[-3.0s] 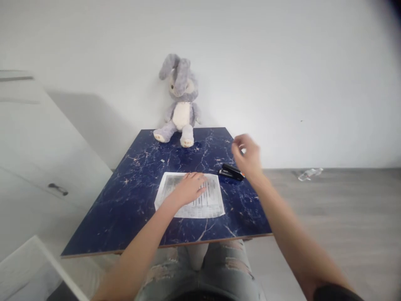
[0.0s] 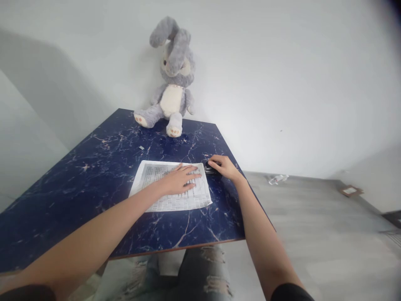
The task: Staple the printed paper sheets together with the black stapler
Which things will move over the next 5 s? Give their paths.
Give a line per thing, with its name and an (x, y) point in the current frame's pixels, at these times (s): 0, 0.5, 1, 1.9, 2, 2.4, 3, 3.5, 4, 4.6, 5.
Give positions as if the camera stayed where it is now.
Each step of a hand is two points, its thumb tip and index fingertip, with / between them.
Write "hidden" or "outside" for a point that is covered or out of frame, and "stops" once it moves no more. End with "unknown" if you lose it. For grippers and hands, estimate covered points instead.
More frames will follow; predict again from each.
black stapler: (216, 168) (216, 170) (215, 172) (211, 170) (211, 171) (220, 166) (197, 172) (197, 173) (194, 166) (208, 157) (215, 157)
left hand: (194, 185)/(202, 178) (192, 186)/(204, 181) (192, 189)/(205, 181) (192, 191)/(202, 184) (192, 191)/(203, 183) (192, 182)/(196, 173) (177, 162)/(181, 162) (175, 161)/(181, 161) (175, 155)/(177, 156) (173, 155)/(174, 155) (174, 157)/(175, 163)
right hand: (208, 162)/(208, 166) (206, 167)/(208, 169) (207, 167)/(206, 169) (198, 168)/(202, 168) (201, 164)/(205, 166) (215, 162)/(219, 164) (192, 165)/(195, 168) (204, 180)/(192, 164) (198, 171)/(183, 166) (212, 166)/(206, 152) (214, 163)/(214, 153)

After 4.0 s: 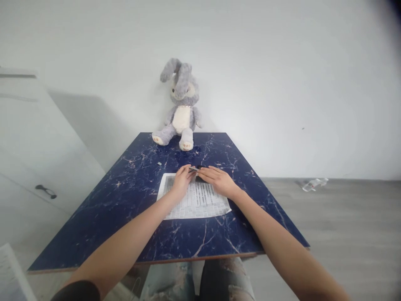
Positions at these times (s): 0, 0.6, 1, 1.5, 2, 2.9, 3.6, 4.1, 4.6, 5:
black stapler: (206, 175) (220, 165) (226, 164) (224, 168) stops
left hand: (189, 167)/(190, 167) (187, 167)/(188, 167) (188, 168)/(189, 173) (188, 170)/(189, 179) (190, 177)/(189, 184) (184, 183)/(182, 184) (185, 192)/(189, 187) (187, 193)/(190, 189) (189, 188)/(190, 188) (189, 190)/(189, 190)
right hand: (211, 180)/(196, 176) (225, 174)/(217, 161) (227, 171)/(226, 160) (226, 172)/(223, 164) stops

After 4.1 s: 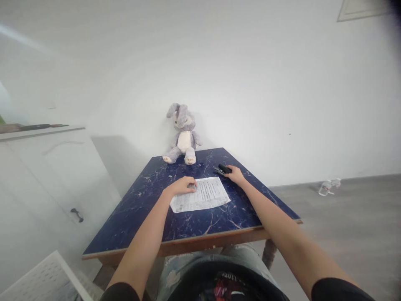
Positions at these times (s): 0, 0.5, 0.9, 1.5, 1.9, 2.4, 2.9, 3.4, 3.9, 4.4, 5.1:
left hand: (195, 191)/(197, 188) (195, 187)/(197, 188) (196, 188)/(196, 189) (196, 189)/(195, 190) (195, 188)/(195, 190) (196, 189)/(199, 187) (196, 188)/(200, 186) (181, 176)/(182, 174) (166, 180)/(168, 177) (171, 179)/(173, 179) (186, 168)/(187, 165)

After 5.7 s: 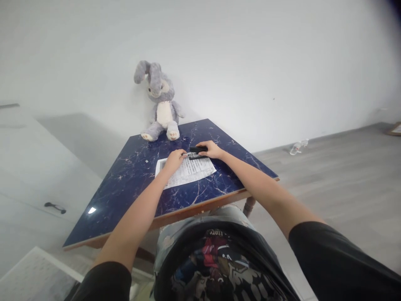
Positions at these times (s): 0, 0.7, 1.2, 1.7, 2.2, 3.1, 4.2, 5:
black stapler: (198, 152) (198, 152) (197, 153) (204, 145) (211, 145) (205, 156) (201, 154) (218, 141)
left hand: (185, 156)/(187, 155) (186, 156)/(188, 155) (187, 160)/(188, 155) (186, 155)/(185, 152) (178, 156)/(180, 155) (176, 156)/(179, 156) (178, 159)/(180, 158) (191, 162)/(194, 159)
right hand: (199, 154)/(195, 148) (199, 154)/(195, 148) (199, 157)/(194, 151) (202, 147)/(200, 140) (209, 148)/(209, 142) (198, 151)/(199, 153) (181, 147)/(181, 148) (217, 144)/(221, 139)

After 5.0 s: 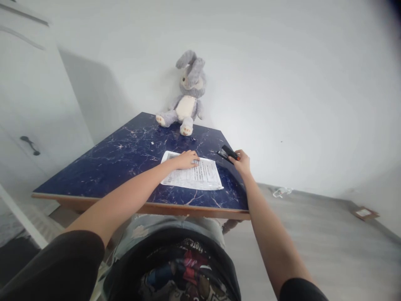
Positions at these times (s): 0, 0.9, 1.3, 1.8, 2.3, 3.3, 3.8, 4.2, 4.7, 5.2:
black stapler: (229, 155) (195, 157) (199, 150) (198, 151) (200, 155) (199, 160) stops
left hand: (197, 163)/(200, 161) (185, 141)/(188, 149) (185, 139)/(189, 144) (190, 144)/(189, 146) (187, 139)/(188, 141) (195, 143)/(197, 142) (148, 146)/(157, 143) (157, 141)/(158, 140) (176, 145)/(179, 146) (185, 152)/(188, 149)
right hand: (228, 157)/(232, 154) (205, 157)/(200, 152) (204, 155)/(200, 150) (208, 154)/(200, 150) (203, 158)/(203, 154) (207, 151)/(207, 152) (219, 159)/(216, 156) (218, 157)/(215, 154) (200, 161)/(199, 155) (200, 162)/(199, 155)

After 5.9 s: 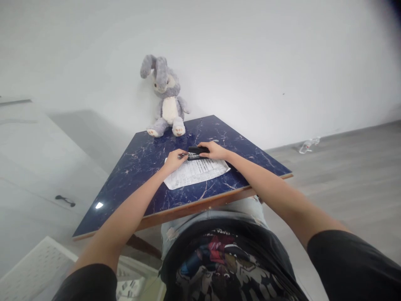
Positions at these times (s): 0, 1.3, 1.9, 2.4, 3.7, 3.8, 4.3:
black stapler: (199, 153) (196, 154) (224, 134) (220, 146) (215, 152) (215, 152) (212, 155)
left hand: (187, 157)/(188, 155) (186, 158)/(183, 150) (177, 154)/(178, 155) (175, 158)/(175, 158) (178, 157)/(176, 159) (178, 157)/(177, 159) (180, 157)/(180, 157)
right hand: (200, 155)/(197, 150) (194, 156)/(191, 151) (220, 135)/(221, 132) (213, 146)/(216, 147) (203, 145)/(212, 152) (202, 146)/(211, 153) (197, 155)/(204, 157)

